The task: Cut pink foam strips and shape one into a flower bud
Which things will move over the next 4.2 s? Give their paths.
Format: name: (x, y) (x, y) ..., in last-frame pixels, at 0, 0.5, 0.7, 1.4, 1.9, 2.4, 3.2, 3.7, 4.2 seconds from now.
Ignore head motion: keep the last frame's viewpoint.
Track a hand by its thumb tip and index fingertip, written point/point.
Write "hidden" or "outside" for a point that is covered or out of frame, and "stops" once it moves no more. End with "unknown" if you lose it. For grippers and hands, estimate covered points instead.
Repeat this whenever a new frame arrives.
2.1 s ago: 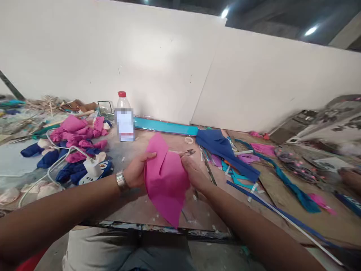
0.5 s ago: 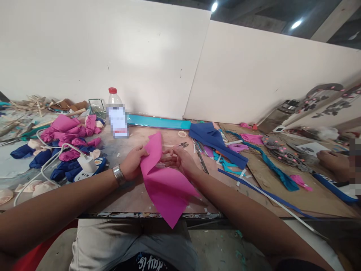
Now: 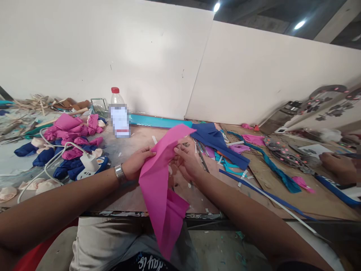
pink foam sheet: (161, 184) (169, 175) (169, 174) (167, 172) (165, 169) (166, 161) (169, 160) (165, 154) (165, 155)
pink-handled scissors: (185, 145) (183, 147) (182, 148) (180, 151) (180, 148) (185, 143) (180, 143) (177, 146) (187, 139)
left hand: (160, 153)/(159, 153) (159, 150)/(156, 144) (158, 147)/(152, 142) (158, 156)/(157, 135) (156, 160)/(156, 145) (155, 156)/(153, 141) (164, 164)/(163, 157) (161, 160)/(159, 147) (162, 164)/(162, 151)
right hand: (174, 149)/(176, 151) (179, 146)/(181, 134) (181, 144)/(182, 134) (176, 153)/(175, 150) (178, 148)/(177, 143) (184, 138)/(187, 137) (181, 144)/(185, 145) (177, 148)/(178, 146) (183, 142)/(186, 142)

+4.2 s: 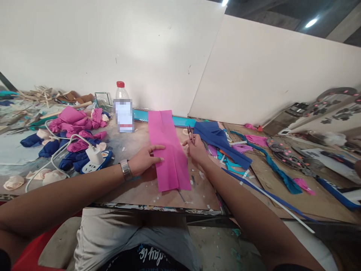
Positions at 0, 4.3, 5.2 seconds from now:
pink foam sheet: (169, 152) (162, 146) (163, 149)
pink-handled scissors: (191, 136) (169, 198) (176, 198)
left hand: (166, 160)/(166, 148) (160, 148)/(155, 153) (164, 152)/(162, 159)
right hand: (187, 140)/(190, 139) (165, 198)/(166, 211) (174, 193)/(173, 206)

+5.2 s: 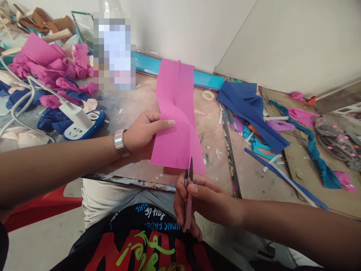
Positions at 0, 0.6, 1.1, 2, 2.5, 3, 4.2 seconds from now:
pink foam sheet: (177, 117) (177, 118) (177, 118) (177, 116) (176, 113) (178, 106) (174, 105)
pink-handled scissors: (189, 188) (191, 187) (192, 186) (191, 183) (186, 168) (191, 156) (187, 157)
left hand: (179, 122)/(173, 131) (179, 121)/(171, 131) (178, 123)/(170, 132) (175, 121)/(164, 130) (166, 118)/(174, 120) (162, 116)/(163, 111) (155, 106)/(146, 108)
right hand: (188, 185)/(183, 194) (190, 186)/(185, 196) (186, 186)/(185, 203) (183, 179)/(184, 198) (183, 166)/(175, 176) (186, 148)/(180, 164) (189, 149)/(184, 174)

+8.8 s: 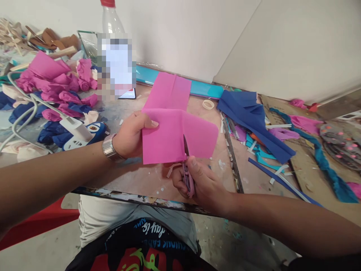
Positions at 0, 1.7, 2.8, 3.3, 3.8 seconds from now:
pink foam sheet: (174, 120) hidden hidden hidden (174, 132)
pink-handled scissors: (187, 164) (193, 162) (193, 162) (196, 158) (198, 157)
right hand: (186, 155)/(183, 188) (194, 155)/(186, 180) (194, 156)/(186, 179) (197, 155)/(185, 180) (200, 155)/(188, 187)

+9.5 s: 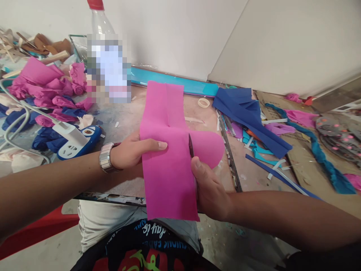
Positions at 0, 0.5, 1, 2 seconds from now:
right hand: (192, 154)/(173, 177) (189, 153)/(174, 178) (192, 151)/(170, 174) (192, 153)/(183, 182)

